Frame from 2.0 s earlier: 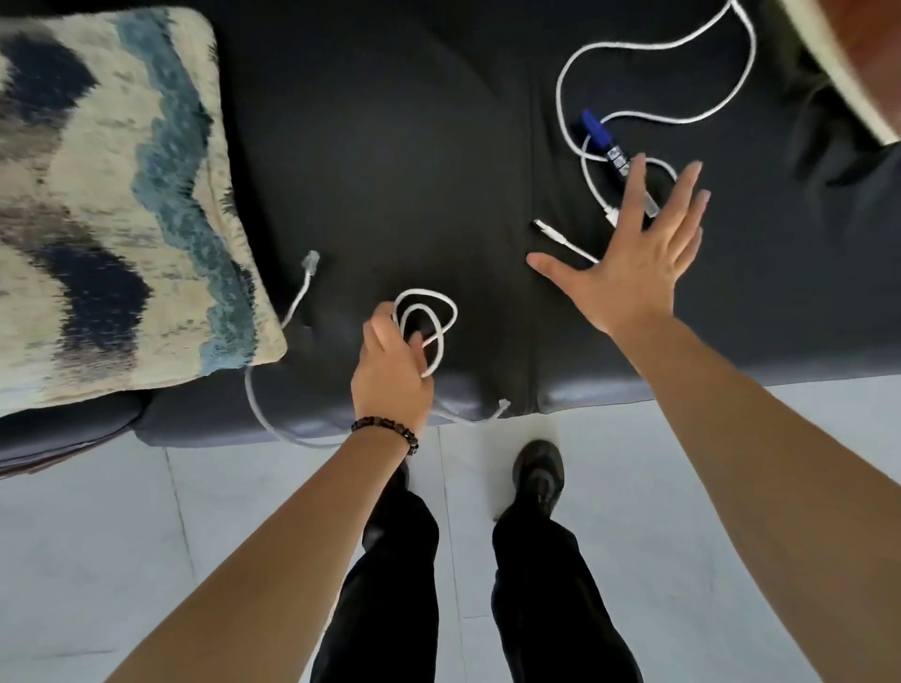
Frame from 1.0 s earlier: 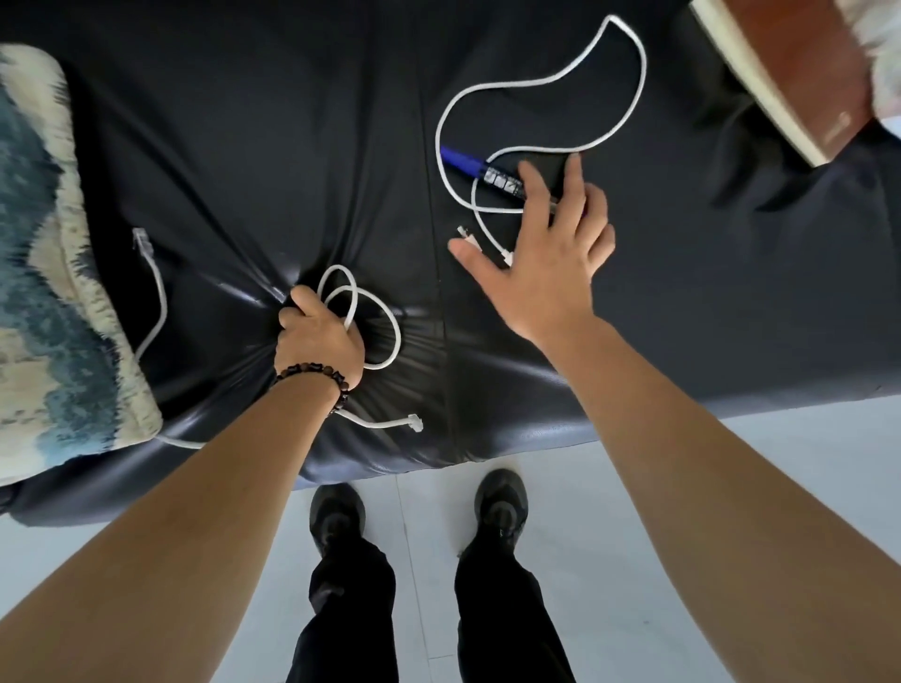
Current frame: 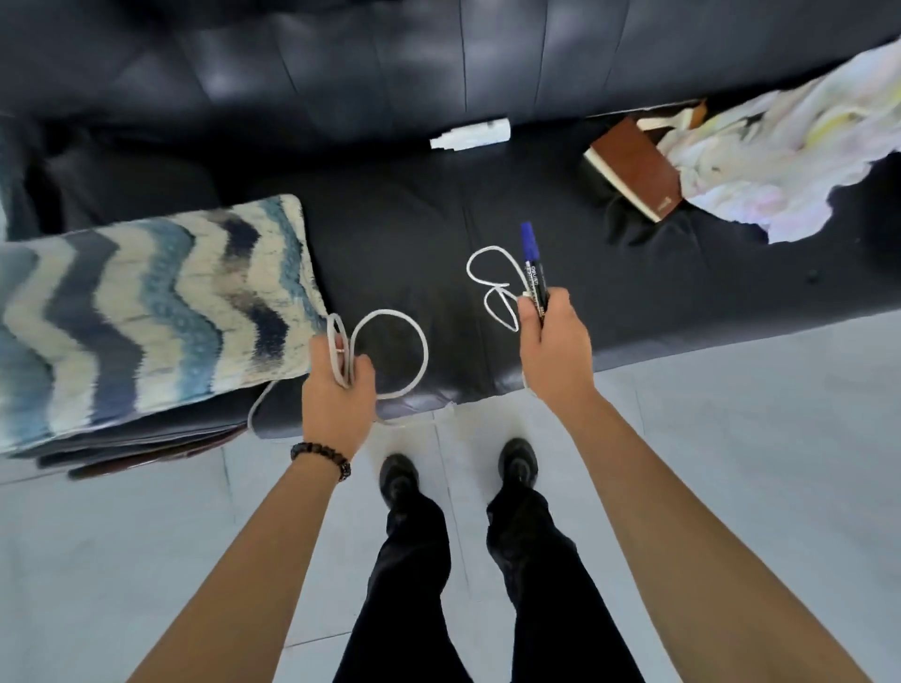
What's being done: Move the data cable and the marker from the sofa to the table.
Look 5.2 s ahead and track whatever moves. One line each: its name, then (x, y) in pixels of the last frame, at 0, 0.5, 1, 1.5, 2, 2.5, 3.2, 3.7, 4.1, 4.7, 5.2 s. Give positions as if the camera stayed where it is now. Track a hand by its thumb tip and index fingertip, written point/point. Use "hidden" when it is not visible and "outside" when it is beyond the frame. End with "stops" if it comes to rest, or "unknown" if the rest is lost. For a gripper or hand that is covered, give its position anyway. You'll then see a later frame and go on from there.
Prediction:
white network cable: (359, 355) (283, 411) hidden hidden outside outside outside outside outside stops
white USB data cable: (498, 289) (669, 432) outside outside outside outside outside outside outside outside outside
blue marker: (535, 270) outside hidden hidden hidden hidden outside outside outside outside outside
left hand: (364, 354)/(352, 351) (294, 434)/(272, 418) unknown
right hand: (525, 298)/(532, 311) (756, 537)/(735, 569) unknown

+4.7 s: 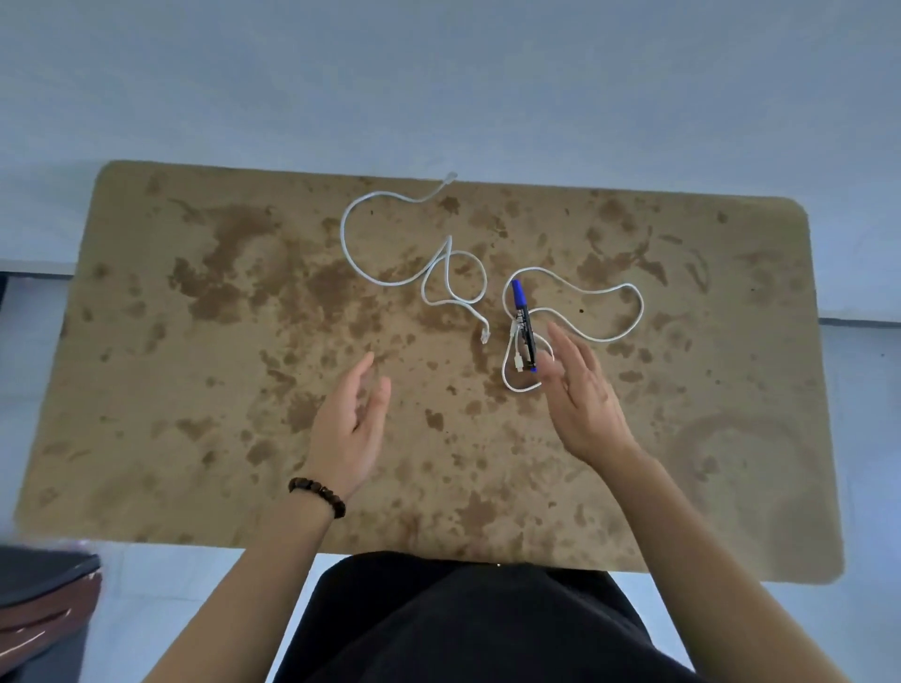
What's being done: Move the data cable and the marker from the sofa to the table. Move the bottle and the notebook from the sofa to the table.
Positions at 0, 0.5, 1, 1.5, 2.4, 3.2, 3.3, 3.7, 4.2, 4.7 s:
left hand: (384, 380)/(373, 353) outside/(291, 656) outside outside outside outside outside outside outside outside
right hand: (543, 356)/(548, 322) (536, 556)/(531, 482) outside outside outside outside outside outside outside outside

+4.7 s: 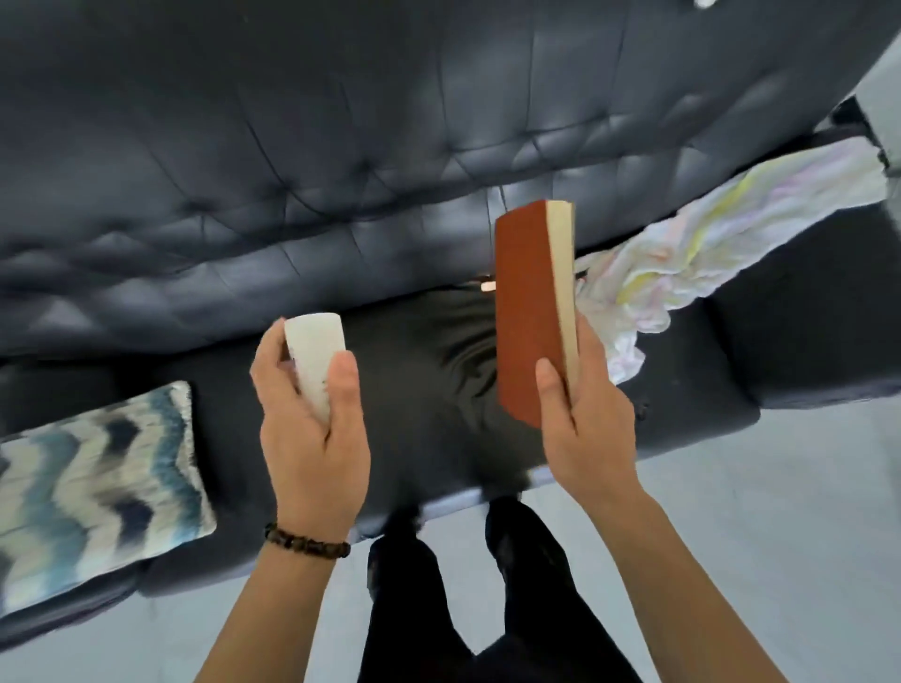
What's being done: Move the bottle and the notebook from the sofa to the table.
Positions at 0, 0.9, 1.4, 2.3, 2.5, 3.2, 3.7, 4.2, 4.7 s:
small white bottle: (318, 366) outside outside hidden hidden outside outside outside outside
brown notebook: (535, 313) hidden hidden hidden hidden outside outside outside outside
left hand: (343, 355)/(296, 325) outside unknown

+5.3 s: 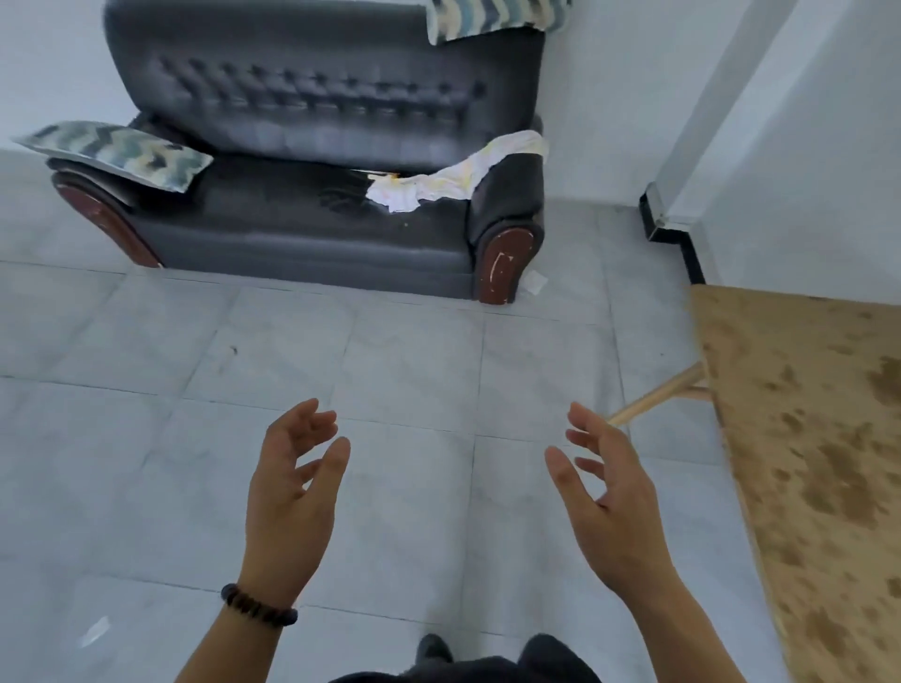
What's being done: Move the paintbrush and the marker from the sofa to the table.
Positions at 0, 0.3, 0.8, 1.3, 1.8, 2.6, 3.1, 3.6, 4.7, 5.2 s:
paintbrush with orange bristles: (381, 176) (381, 176) (381, 176) (381, 176) (381, 176) (381, 176) (381, 176) (378, 184) (374, 186) (336, 151)
white marker with black cap: hidden hidden hidden hidden hidden (379, 180) (379, 180) (379, 180) (412, 192) (378, 176)
white marker with red cap: hidden hidden hidden hidden hidden (402, 180) (402, 180) (388, 195) (410, 202) (375, 181)
white cloth with pastel stripes: (450, 180) (450, 180) (450, 180) (450, 180) (450, 180) (430, 194) (412, 199) (412, 199) (436, 236) (385, 260)
left hand: (339, 444)/(323, 404) (249, 329)/(232, 301) (153, 127)/(135, 116) (181, 49)/(175, 34) (289, 40)/(289, 29) (357, 194)/(355, 193) (353, 202)/(356, 199) (375, 191)/(376, 179) (376, 198)/(371, 196) (337, 161)/(333, 166)
right hand: (552, 452)/(567, 408) (405, 317)/(420, 289) (273, 123)/(283, 110) (270, 68)/(282, 57) (343, 56)/(353, 52) (380, 193)/(389, 191) (385, 179)/(388, 185) (384, 192)/(396, 191) (403, 196)/(422, 197) (373, 178)/(371, 185)

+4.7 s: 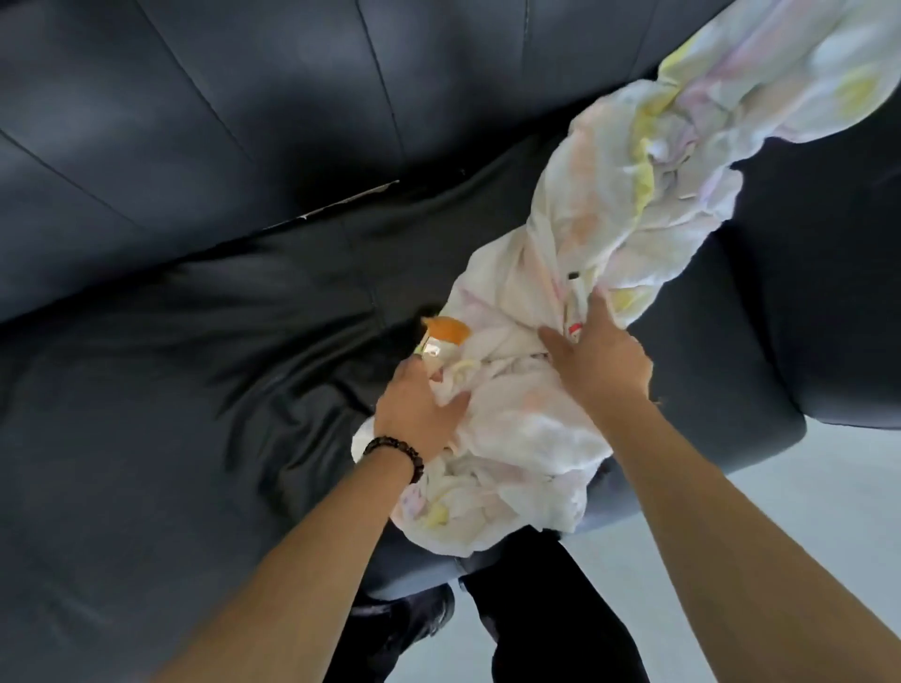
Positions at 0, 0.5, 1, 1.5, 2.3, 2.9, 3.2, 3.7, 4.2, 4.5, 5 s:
paintbrush with orange bristles: (435, 348) (261, 434) hidden hidden hidden hidden hidden outside outside outside outside
white marker with black cap: (574, 299) (517, 416) hidden hidden hidden hidden hidden hidden outside outside outside
white marker with red cap: (576, 334) (527, 455) hidden hidden hidden hidden hidden hidden outside outside outside
white cloth with pastel stripes: (577, 289) (455, 429) stops
left hand: (469, 389)/(437, 379) (289, 447)/(283, 463) unknown
right hand: (548, 327)/(600, 289) (500, 431)/(500, 453) unknown

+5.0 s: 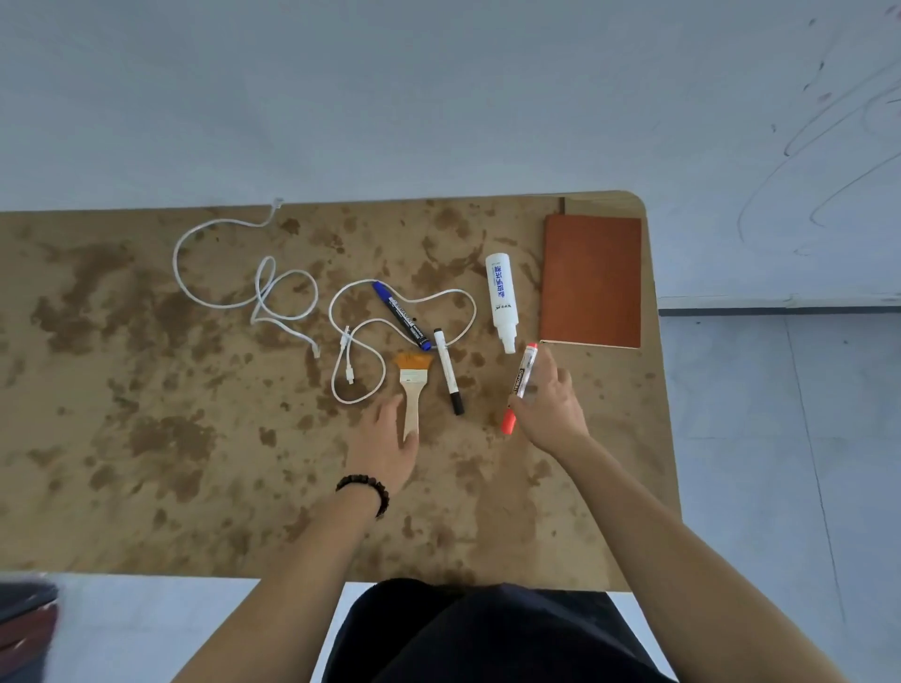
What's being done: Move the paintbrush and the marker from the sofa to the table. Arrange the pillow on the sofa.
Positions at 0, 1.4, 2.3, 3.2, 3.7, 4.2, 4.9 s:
white marker with red cap: (521, 386) (514, 496) hidden hidden hidden hidden hidden
left hand: (413, 426)/(400, 392) outside unknown
right hand: (518, 396)/(537, 347) (425, 583)/(407, 529) outside outside unknown

